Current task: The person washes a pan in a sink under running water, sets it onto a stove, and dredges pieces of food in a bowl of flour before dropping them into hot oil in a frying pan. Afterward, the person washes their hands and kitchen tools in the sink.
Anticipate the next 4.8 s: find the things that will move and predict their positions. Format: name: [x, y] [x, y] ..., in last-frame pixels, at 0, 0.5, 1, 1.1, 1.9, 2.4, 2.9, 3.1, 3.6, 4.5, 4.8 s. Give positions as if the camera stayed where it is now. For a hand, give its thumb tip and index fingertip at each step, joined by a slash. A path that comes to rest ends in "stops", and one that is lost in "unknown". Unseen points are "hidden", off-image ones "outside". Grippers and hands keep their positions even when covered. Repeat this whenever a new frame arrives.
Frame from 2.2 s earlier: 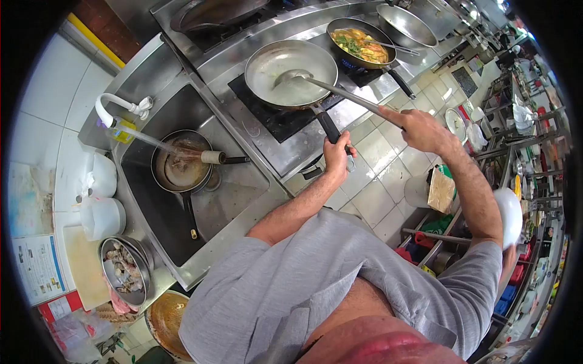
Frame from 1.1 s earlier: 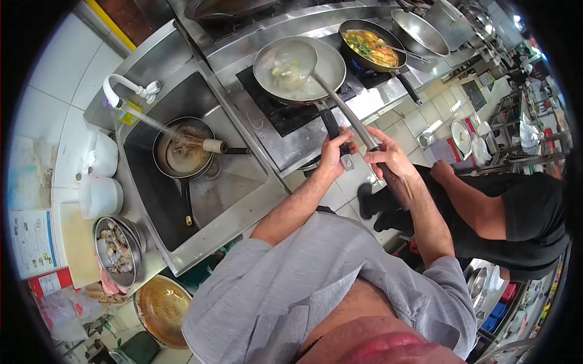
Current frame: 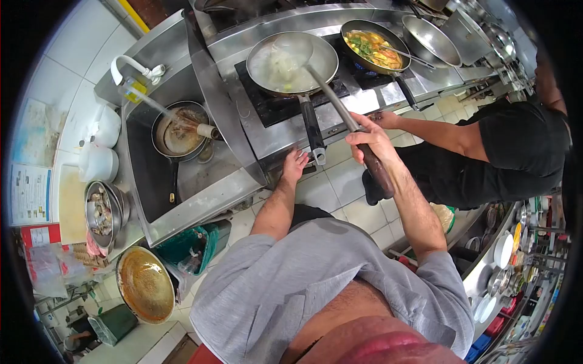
steel frying pan with black handle: [292, 64] [292, 64] [292, 64] [292, 64] [292, 64] [293, 63] [293, 75] [299, 90] [333, 177] [433, 297] [460, 287]
long steel ladle with wooden handle: [339, 107] [339, 91] [324, 96] [329, 92] [326, 106] [338, 95] [332, 125] [339, 152] [334, 276] [402, 355] [434, 338]
left hand: [296, 148]/[299, 147] [288, 147]/[297, 144] [289, 148]/[292, 146] [289, 148]/[292, 145] [295, 135]/[328, 136] [317, 122]/[319, 119] [313, 149]/[308, 149] [305, 179]/[301, 178] [282, 269]/[284, 269] [365, 335]/[369, 334] [408, 320]/[410, 317]
right hand: [351, 137]/[345, 118] [353, 129]/[353, 101] [343, 139]/[343, 113] [351, 140]/[350, 112] [346, 139]/[339, 120] [348, 127]/[348, 99] [343, 164]/[341, 138] [343, 202]/[350, 167] [322, 306]/[340, 276] outside/[391, 363] [402, 354]/[423, 347]

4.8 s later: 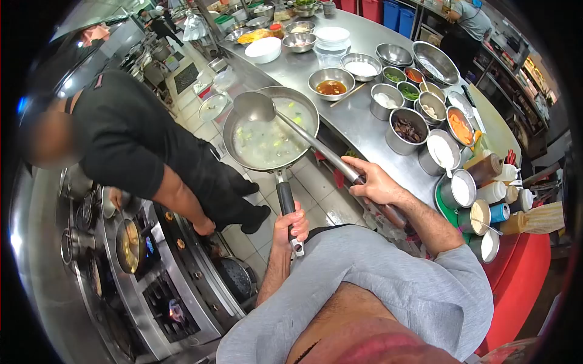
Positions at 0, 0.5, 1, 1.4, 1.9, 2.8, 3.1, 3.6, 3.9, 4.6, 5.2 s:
steel frying pan with black handle: [271, 129] [265, 93] [270, 72] [276, 70] [276, 69] [271, 61] [268, 60] [272, 59] [271, 59] [269, 59] [270, 49]
long steel ladle with wooden handle: [323, 150] [297, 153] [297, 153] [297, 153] [297, 153] [297, 153] [297, 153] [297, 67] [307, 57] [297, 61] [312, 44]
white plate stacked with plastic lids: [332, 37] [332, 37] [332, 33] [334, 41] [350, 44] [357, 36] stops
left hand: [298, 212]/[296, 209] [281, 157]/[281, 156] [285, 113]/[284, 113] [292, 102]/[290, 103] [294, 100]/[292, 101] [285, 102]/[281, 104] [283, 101]/[278, 104] [292, 100]/[288, 102] [293, 100]/[288, 102] [295, 99]/[291, 100] [292, 91]/[288, 91]
right hand: [356, 190]/[345, 156] [312, 110]/[312, 106] [354, 35]/[352, 36] [342, 47]/[344, 48] [359, 47]/[360, 48] [346, 41]/[347, 37] [314, 61]/[316, 63] [315, 79]/[308, 78] [342, 77]/[329, 60] [310, 66]/[312, 69] [329, 47]/[329, 50]

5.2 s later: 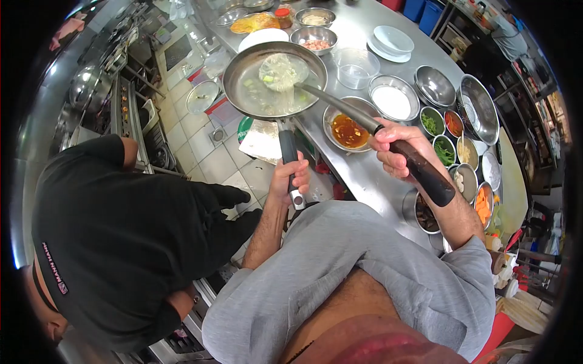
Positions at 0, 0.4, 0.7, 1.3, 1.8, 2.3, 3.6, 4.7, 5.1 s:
steel frying pan with black handle: [274, 80] [291, 59] [308, 45] [310, 37] [316, 35] [322, 30] [313, 28] [323, 24] [324, 22]
long steel ladle with wooden handle: [353, 114] [380, 94] [409, 87] [421, 98] [411, 111] [411, 98] [424, 96] [410, 95] [420, 90]
left hand: [303, 162]/[298, 161] [316, 136]/[313, 137] [332, 119]/[328, 118] [336, 109]/[328, 111] [342, 106]/[331, 108] [346, 104]/[338, 105] [339, 103]/[332, 106] [352, 99]/[345, 99] [347, 97]/[341, 99]
right hand: [382, 135]/[380, 134] [413, 115]/[420, 126] [437, 105]/[443, 120] [443, 124]/[436, 120] [423, 152]/[420, 126] [429, 152]/[431, 116] [442, 120]/[434, 106] [437, 122]/[425, 108] [447, 101]/[448, 108]

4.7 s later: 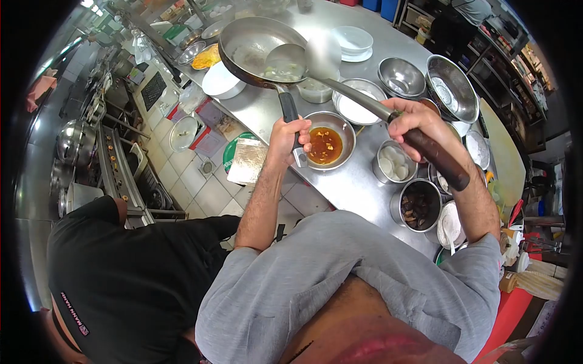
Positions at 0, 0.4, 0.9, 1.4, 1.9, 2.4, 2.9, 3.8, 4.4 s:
long steel ladle with wooden handle: [366, 103] [374, 96] [391, 94] [380, 106] [361, 105] [372, 98] [386, 103] [370, 109] [387, 104]
left hand: [309, 122]/[302, 124] [304, 121]/[298, 124] [299, 128]/[291, 130] [299, 129]/[293, 133] [304, 128]/[296, 130] [300, 128]/[292, 130] [299, 130]/[293, 135] [303, 130]/[296, 131] [296, 131]/[289, 138]
right hand: [394, 130]/[381, 115] [400, 104]/[403, 112] [419, 117]/[407, 101] [396, 153]/[393, 124] [388, 143]/[377, 112] [402, 118]/[385, 107] [401, 137]/[396, 115] [396, 133]/[381, 117] [403, 140]/[397, 115]

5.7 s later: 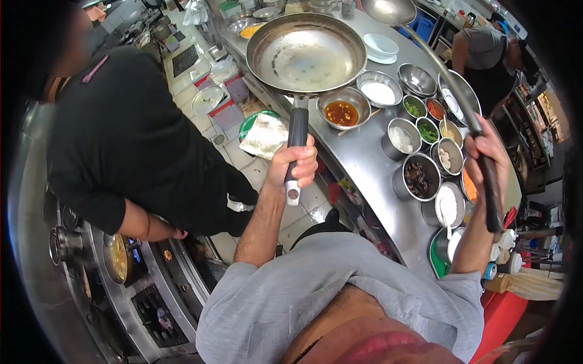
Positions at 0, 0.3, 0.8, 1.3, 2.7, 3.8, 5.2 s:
steel frying pan with black handle: [306, 55] [289, 156] outside outside outside outside outside
long steel ladle with wooden handle: [448, 77] [461, 181] outside outside outside stops
left hand: [308, 148]/[301, 151] [288, 268]/[288, 260] outside outside outside outside outside
right hand: [481, 138]/[466, 111] [502, 265]/[490, 204] outside/[393, 337] outside outside outside outside

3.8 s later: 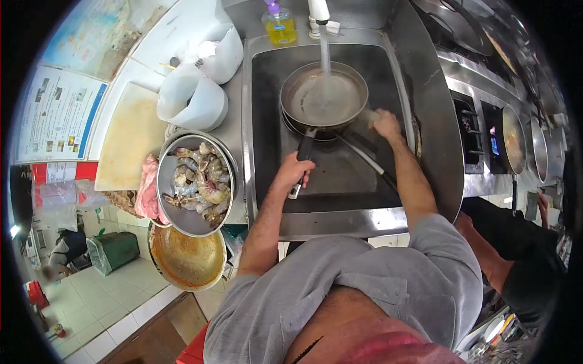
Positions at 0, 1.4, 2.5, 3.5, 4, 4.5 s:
steel frying pan with black handle: [324, 95] [320, 101] [322, 102] [323, 100] [320, 103] [317, 104]
bamboo wok brush: [368, 117] [332, 103] [349, 112] [310, 103] [313, 94] [343, 117]
left hand: [314, 164]/[308, 162] [313, 172]/[304, 165] [308, 180]/[297, 171] [311, 177]/[297, 159] [320, 171]/[318, 167] [310, 175]/[307, 169]
right hand: [372, 123]/[375, 113] [342, 113]/[348, 108] [360, 117]/[365, 117] [311, 119]/[319, 106] [328, 112]/[323, 103] [356, 121]/[356, 115]

